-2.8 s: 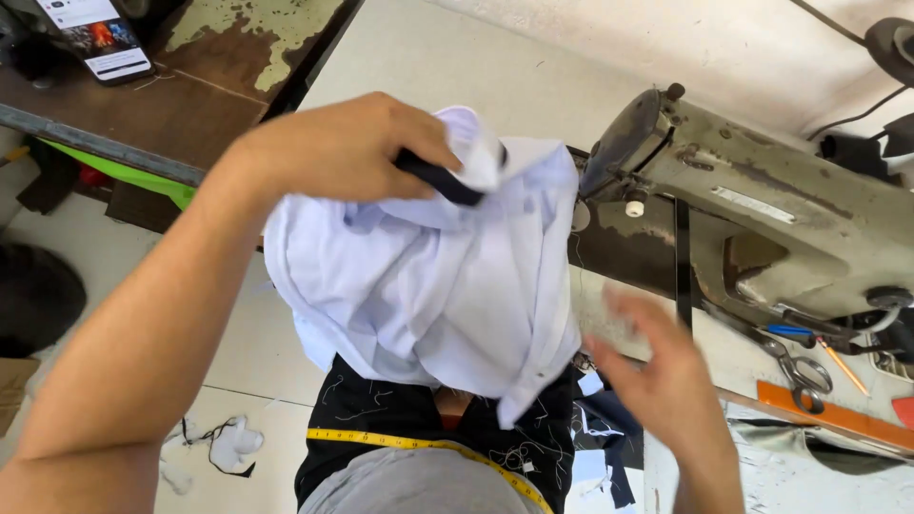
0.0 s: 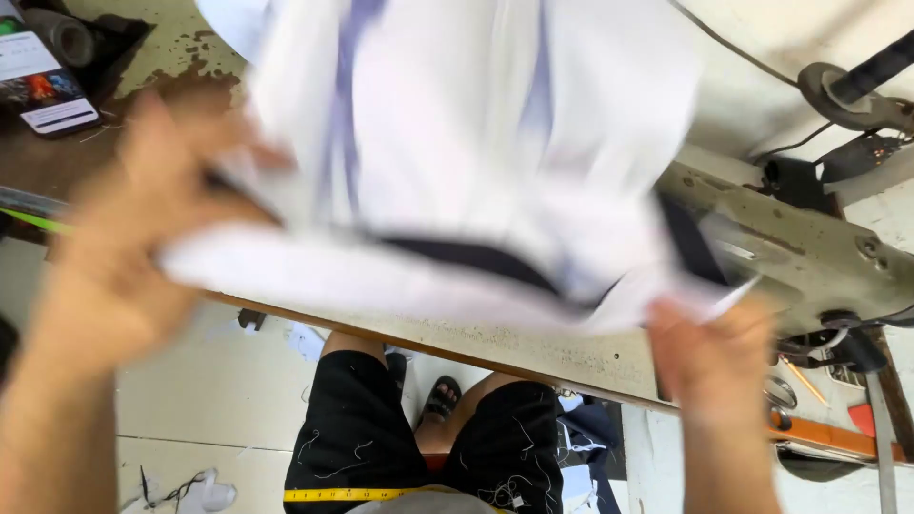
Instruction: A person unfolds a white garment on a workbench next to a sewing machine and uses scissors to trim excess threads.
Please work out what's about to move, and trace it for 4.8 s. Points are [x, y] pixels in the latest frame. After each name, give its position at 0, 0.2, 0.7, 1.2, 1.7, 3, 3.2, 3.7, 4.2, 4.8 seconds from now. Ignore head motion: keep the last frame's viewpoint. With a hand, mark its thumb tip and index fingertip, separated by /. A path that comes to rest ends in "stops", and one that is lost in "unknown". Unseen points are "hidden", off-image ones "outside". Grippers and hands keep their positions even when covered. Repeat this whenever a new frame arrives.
white long-sleeved shirt: [464, 150] [422, 226] [428, 207] [424, 226] [424, 202] [405, 227] [405, 227] [405, 231] [410, 223] [413, 220]
left hand: [219, 246]/[252, 226] [298, 410]/[343, 372] [318, 251]/[299, 251] [388, 183]/[356, 162] [355, 48]/outside [414, 143]/[405, 140] [410, 147]/[409, 144] [430, 151]/[422, 141] [417, 120]/[423, 110] [446, 138]/[451, 145]
right hand: [710, 279]/[705, 277] [577, 424]/[566, 390] [362, 352]/[373, 292] [363, 376]/[378, 397] [489, 370]/[492, 350] [485, 140]/[493, 143] [440, 150]/[433, 146] [397, 187]/[418, 177] [411, 172]/[412, 177] [456, 139]/[458, 146]

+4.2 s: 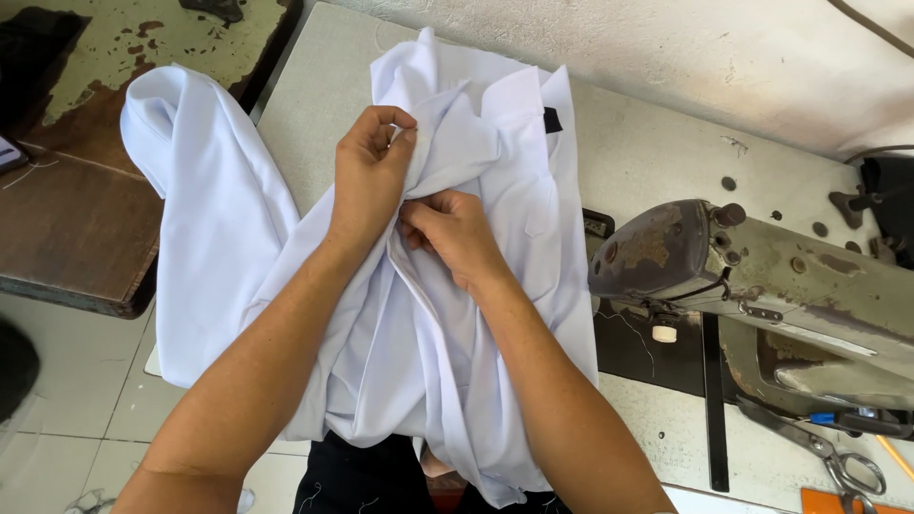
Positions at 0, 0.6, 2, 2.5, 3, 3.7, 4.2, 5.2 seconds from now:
white long-sleeved shirt: [400, 271] [402, 274] [415, 273] [413, 275] [407, 267] [410, 274] [407, 276] [402, 290]
left hand: [404, 139]/[412, 127] [442, 167]/[449, 173] [456, 172]/[459, 151] [453, 183]/[460, 157] [420, 142]/[423, 140] [442, 178]/[447, 134] [409, 129]/[423, 153] [397, 374]/[422, 365]
right hand: [400, 207]/[402, 211] [455, 168]/[458, 176] [458, 168]/[453, 169] [461, 176]/[455, 177] [453, 165]/[449, 164] [461, 160]/[455, 163] [462, 157]/[458, 166] [483, 161]/[477, 157]

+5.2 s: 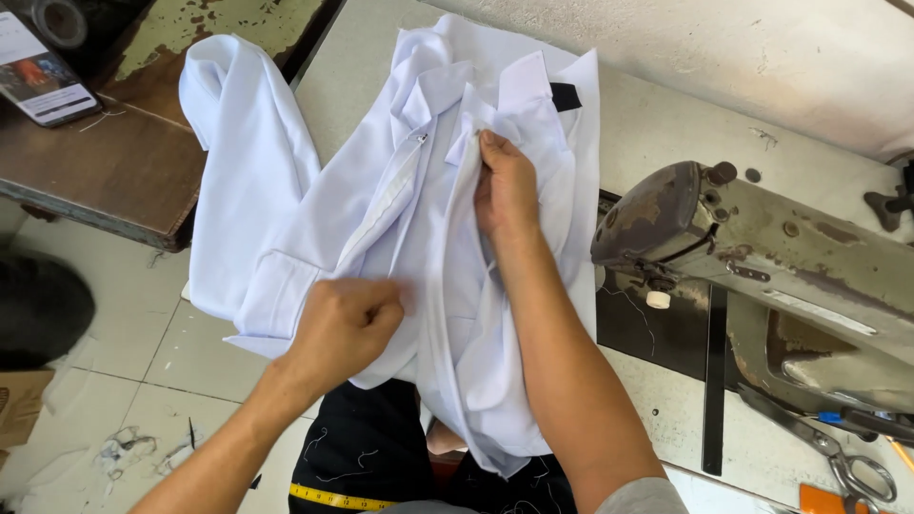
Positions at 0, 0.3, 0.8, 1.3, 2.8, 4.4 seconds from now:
white long-sleeved shirt: [407, 243] [410, 244] [421, 238] [414, 232] [412, 233] [432, 225]
left hand: [393, 311]/[418, 307] [333, 400]/[375, 349] [416, 143]/[406, 122] [409, 157]/[431, 145] [424, 135]/[426, 138] [426, 253]/[408, 266]
right hand: [495, 132]/[490, 128] [487, 128]/[481, 126] [469, 133]/[467, 139] [464, 138]/[461, 141] [442, 147]/[446, 155] [489, 128]/[487, 142]

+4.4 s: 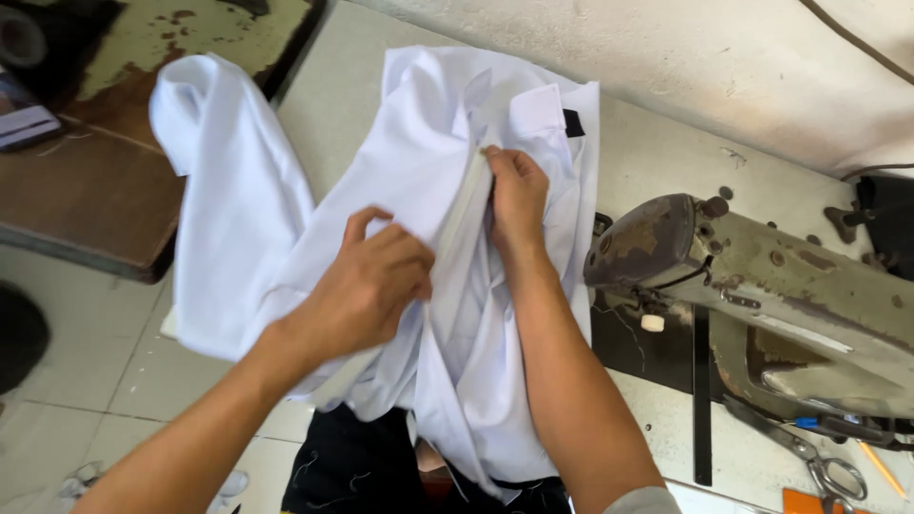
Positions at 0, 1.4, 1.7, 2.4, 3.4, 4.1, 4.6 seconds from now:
white long-sleeved shirt: [436, 250] hidden [406, 297] outside outside outside outside
left hand: [435, 282]/[417, 294] outside [268, 410]/[288, 396] outside outside outside [311, 298]/[287, 236]

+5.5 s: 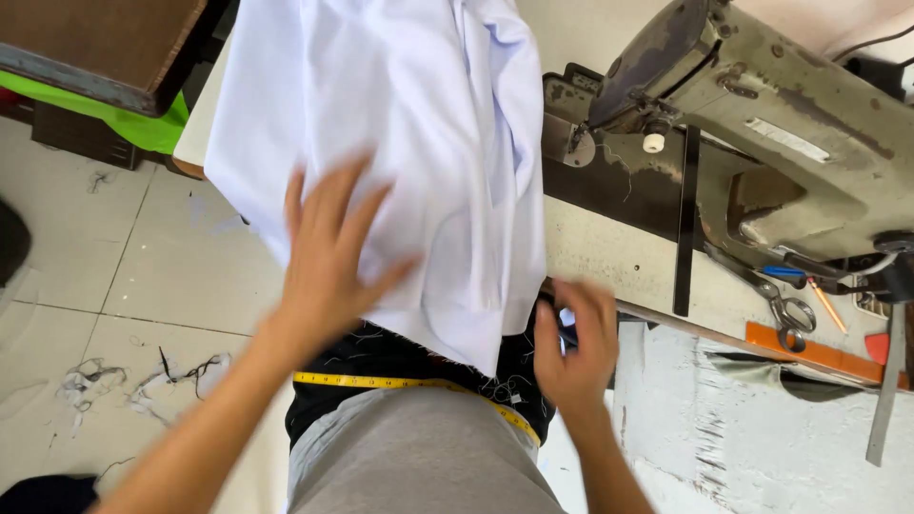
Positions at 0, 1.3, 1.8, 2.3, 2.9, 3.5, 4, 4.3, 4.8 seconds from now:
white long-sleeved shirt: [400, 143] [361, 84] [351, 80] [381, 78] [272, 37] [256, 58] [291, 78] [301, 73] [348, 76]
left hand: [415, 238]/[388, 181] outside outside unknown
right hand: [542, 304]/[554, 275] [413, 230]/[440, 187] [594, 233]/[587, 216] [566, 202]/[564, 218] outside [431, 279]/[443, 253] [418, 292]/[440, 315] [462, 284]/[448, 287] [454, 279]/[448, 274]

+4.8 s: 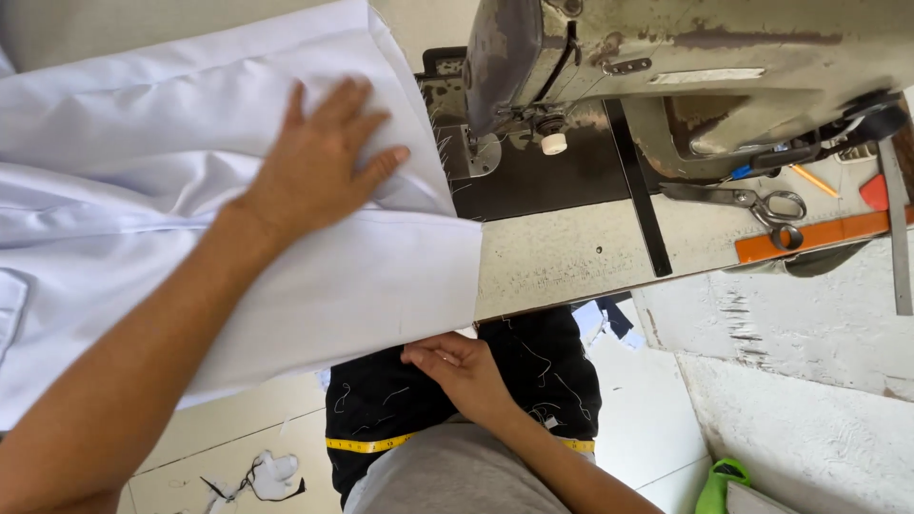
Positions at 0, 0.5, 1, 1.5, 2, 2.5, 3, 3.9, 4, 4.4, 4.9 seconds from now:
white long-sleeved shirt: [186, 214] [189, 210] [172, 232] [138, 247] [200, 218] [160, 242] [173, 240] [175, 234] [176, 228] [148, 235] [115, 249]
left hand: [403, 160]/[387, 113] [418, 74]/[402, 16] [439, 225]/[436, 182] [397, 209]/[401, 191] [442, 257]/[453, 225] [200, 264]/[117, 213] [496, 249]/[454, 183] [359, 204]/[391, 243] [364, 201]/[390, 246] [444, 194]/[430, 185] [287, 205]/[278, 145]
right hand: [420, 361]/[412, 354] [413, 369]/[412, 338] [451, 395]/[460, 415] [485, 263]/[504, 232] [534, 206]/[537, 188] [455, 289]/[471, 212] [540, 241]/[553, 188] [471, 237]/[465, 187] [438, 235]/[426, 184] [495, 246]/[480, 204] [439, 360]/[449, 340]

